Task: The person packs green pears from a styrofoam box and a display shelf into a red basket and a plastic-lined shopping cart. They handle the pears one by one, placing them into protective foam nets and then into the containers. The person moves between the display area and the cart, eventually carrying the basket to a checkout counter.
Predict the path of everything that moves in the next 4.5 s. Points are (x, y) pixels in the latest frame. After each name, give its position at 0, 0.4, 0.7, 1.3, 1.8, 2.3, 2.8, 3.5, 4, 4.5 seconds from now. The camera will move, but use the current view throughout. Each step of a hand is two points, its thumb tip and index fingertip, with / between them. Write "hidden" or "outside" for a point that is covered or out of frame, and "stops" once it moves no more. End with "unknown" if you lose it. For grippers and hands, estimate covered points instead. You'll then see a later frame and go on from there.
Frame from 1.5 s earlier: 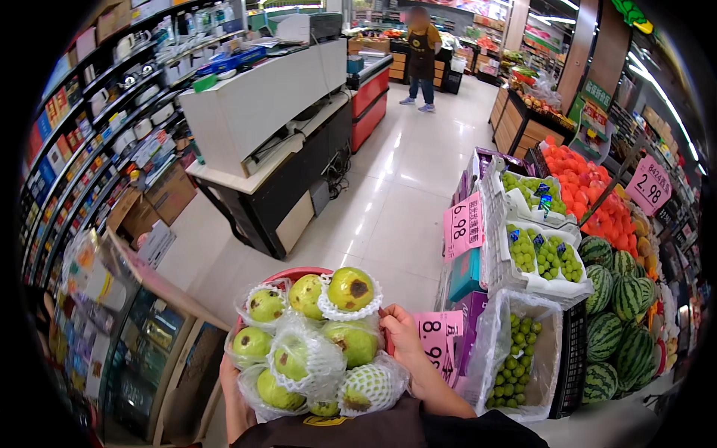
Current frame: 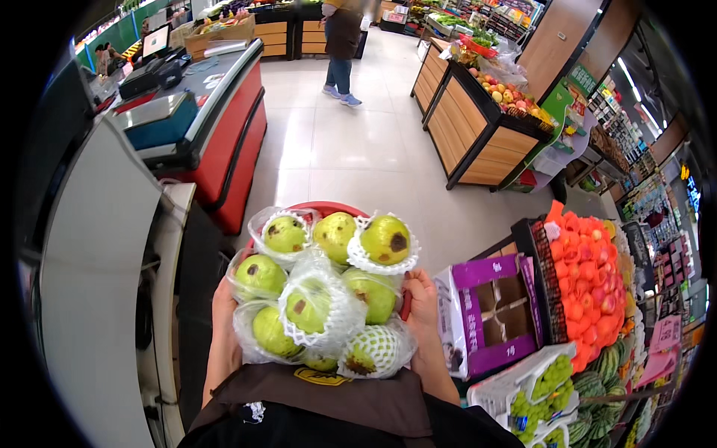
red basket of green pears: (322, 291) (339, 173) (353, 123) (359, 76) (367, 54) (373, 38) (384, 30) (399, 28) (414, 27) (422, 32)
left hand: (235, 268)/(248, 256) (287, 133)/(295, 134) (318, 87)/(325, 90) (331, 55)/(335, 56) (343, 37)/(347, 40) (355, 23)/(358, 25) (370, 16)/(374, 18) (387, 16)/(390, 18) (405, 15)/(408, 18) (418, 20)/(420, 23)
right hand: (402, 281)/(406, 279) (398, 164)/(401, 162) (402, 119)/(404, 118) (389, 67)/(390, 66) (394, 47)/(395, 46) (395, 33)/(395, 33) (402, 28)/(402, 27) (415, 26)/(416, 26) (426, 26)/(426, 26) (433, 30)/(433, 30)

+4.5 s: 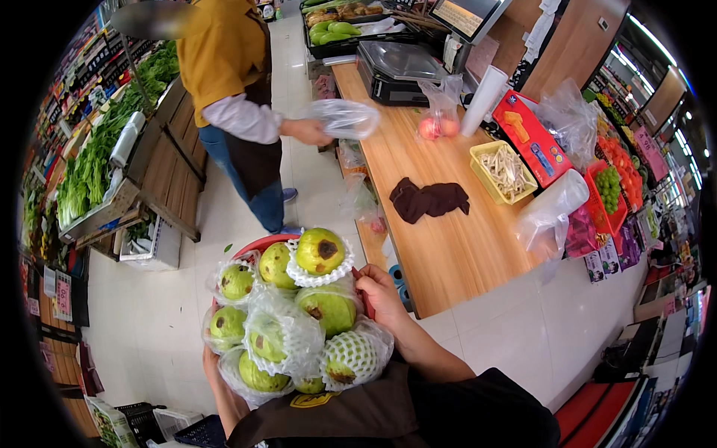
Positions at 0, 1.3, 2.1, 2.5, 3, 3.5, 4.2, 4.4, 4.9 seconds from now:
red basket of green pears: (296, 316) (325, 60) (381, 24) (395, 34) (399, 35) stops
left hand: (207, 332)/(221, 322) (275, 36)/(284, 41) (359, 2)/(365, 6) (383, 14)/(388, 18) (399, 18)/(403, 24) (397, 18)/(400, 28) (332, 5)/(335, 5) (315, 20)/(317, 19) (304, 20)/(307, 18)
right hand: (356, 282)/(357, 280) (392, 68)/(395, 69) (435, 42)/(437, 43) (438, 52)/(440, 54) (432, 49)/(432, 51) (390, 63)/(391, 66) (240, 153)/(242, 159) (232, 163)/(233, 170) (193, 174)/(195, 180)

